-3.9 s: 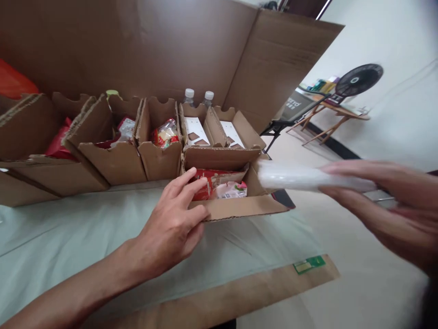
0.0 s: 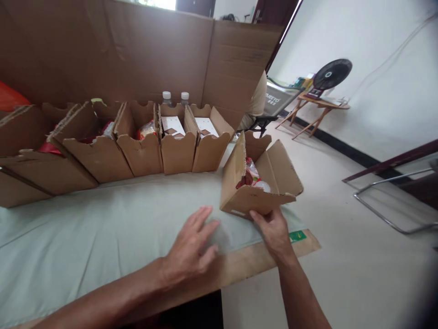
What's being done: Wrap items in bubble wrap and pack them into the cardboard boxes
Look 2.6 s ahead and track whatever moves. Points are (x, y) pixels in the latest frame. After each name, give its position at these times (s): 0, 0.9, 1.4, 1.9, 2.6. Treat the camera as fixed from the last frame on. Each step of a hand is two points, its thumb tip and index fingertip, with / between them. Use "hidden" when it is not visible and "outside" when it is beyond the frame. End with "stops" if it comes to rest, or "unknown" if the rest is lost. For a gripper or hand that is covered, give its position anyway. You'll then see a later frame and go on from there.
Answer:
cardboard box with snack packets: (259, 181) (241, 139) (241, 137) stops
cardboard box with white carton: (210, 139) (210, 139) (210, 139) (210, 139) (224, 181)
left hand: (214, 247)/(218, 221) (188, 239)/(193, 225) (188, 240)/(192, 225) (188, 240)/(193, 225) (175, 223)/(175, 203)
right hand: (249, 208)/(257, 198) (238, 160)/(238, 152) (234, 154)/(235, 152) (238, 151)/(242, 141) (252, 214)/(244, 207)

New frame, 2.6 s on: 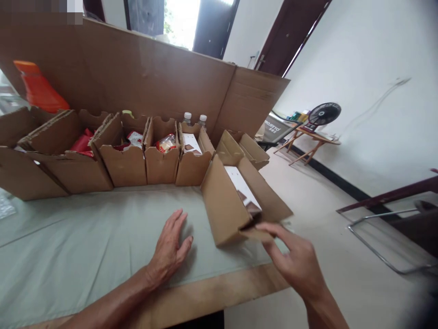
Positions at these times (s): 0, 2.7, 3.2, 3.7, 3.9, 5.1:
cardboard box with white carton: (240, 201) (160, 181) stops
clear bubble wrap sheet: outside outside outside outside outside (105, 318)
left hand: (186, 237)/(187, 216) (128, 216)/(121, 195) outside outside outside outside/(65, 291)

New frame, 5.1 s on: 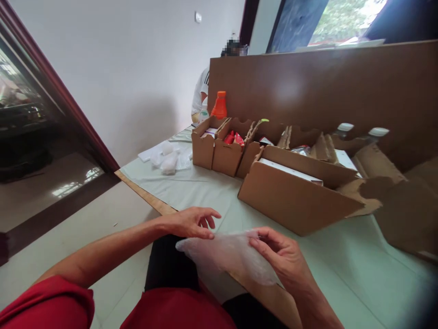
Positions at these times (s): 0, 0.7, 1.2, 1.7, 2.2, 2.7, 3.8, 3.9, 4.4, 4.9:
cardboard box with white carton: (301, 192) (301, 192) (301, 192) (301, 192) (301, 192) (301, 192) (301, 192) (301, 192) (292, 191) (286, 182)
clear bubble wrap sheet: (226, 259) (180, 145) (185, 164) stops
long bubble wrap strip: hidden hidden (164, 154) (189, 176) (282, 273) outside (261, 247) (262, 248) (269, 243) (269, 243)
left hand: (214, 239)/(220, 224) (172, 137)/(170, 138) (172, 139)/(169, 138) (177, 173)/(176, 170) (225, 254)/(232, 219) (231, 268)/(224, 266) (224, 255)/(239, 233) (224, 253)/(239, 231) (250, 197)/(251, 187) (241, 205)/(239, 183)
right hand: (248, 236)/(246, 238) (248, 222)/(246, 226) (246, 224)/(243, 226) (234, 226)/(241, 210) (277, 275)/(266, 273) outside (295, 286)/(295, 260) (308, 293)/(306, 267) (309, 218)/(310, 217) (308, 234)/(312, 221)

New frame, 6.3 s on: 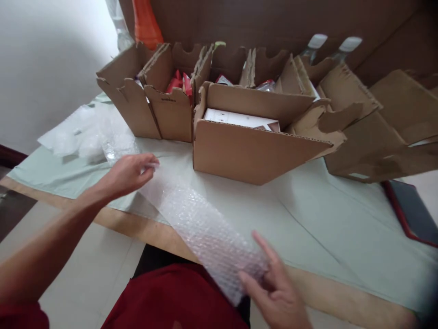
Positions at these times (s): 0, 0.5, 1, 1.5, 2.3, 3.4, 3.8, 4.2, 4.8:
long bubble wrap strip: (198, 227) (165, 207) (163, 186) (161, 182) (167, 188) (165, 184) (171, 209) (214, 230) (329, 108)
left hand: (153, 168)/(159, 167) (137, 197)/(158, 188) (150, 217)/(147, 195) (151, 220)/(142, 195) (155, 221)/(157, 207) (149, 191)/(151, 183) (167, 208)/(171, 194) (210, 236)/(209, 198) (202, 211)/(209, 204)
right hand: (243, 264)/(250, 233) (184, 272)/(180, 255) (192, 244)/(192, 217) (177, 221)/(166, 216) (176, 219)/(170, 214) (177, 198)/(171, 191) (181, 222)/(181, 207) (224, 238)/(214, 227) (367, 94)/(378, 74)

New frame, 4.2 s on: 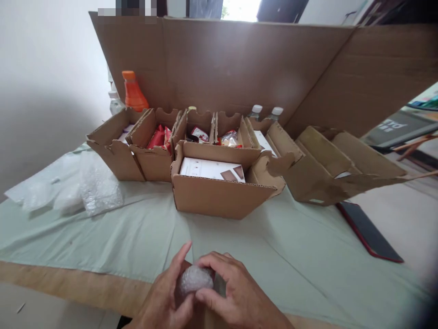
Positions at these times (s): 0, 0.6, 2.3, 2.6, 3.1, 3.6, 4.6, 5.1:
cardboard box with white carton: (220, 183) (220, 183) (155, 232) (239, 223) (230, 236) (395, 300) (368, 242) (356, 224)
long bubble wrap strip: (195, 281) (265, 161) (213, 209) (288, 218) (281, 222) outside (411, 274) (384, 256)
left hand: (192, 289)/(190, 241) (183, 258)/(190, 248) (128, 246)/(114, 228) (190, 248)/(174, 207) (194, 259)/(176, 223) (299, 256)/(297, 212) (311, 247)/(295, 212) (307, 244)/(288, 209)
right hand: (205, 289)/(194, 277) (282, 156)/(285, 143) (210, 256)/(225, 205) (268, 256)/(268, 239) (277, 270)/(278, 236) outside/(376, 328) (331, 276)/(392, 276) (324, 271)/(363, 266)

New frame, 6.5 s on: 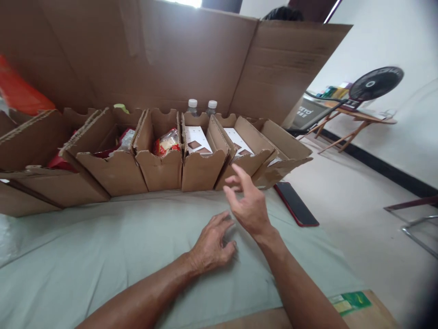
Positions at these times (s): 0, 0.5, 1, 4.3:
cardboard box with white carton: (202, 154) (210, 198) (267, 256) (166, 185)
left hand: (232, 246)/(238, 222) (185, 279)/(198, 262) (193, 283)/(191, 237) outside
right hand: (227, 186)/(228, 165) (248, 222)/(236, 219) (297, 319)/(307, 282) unknown

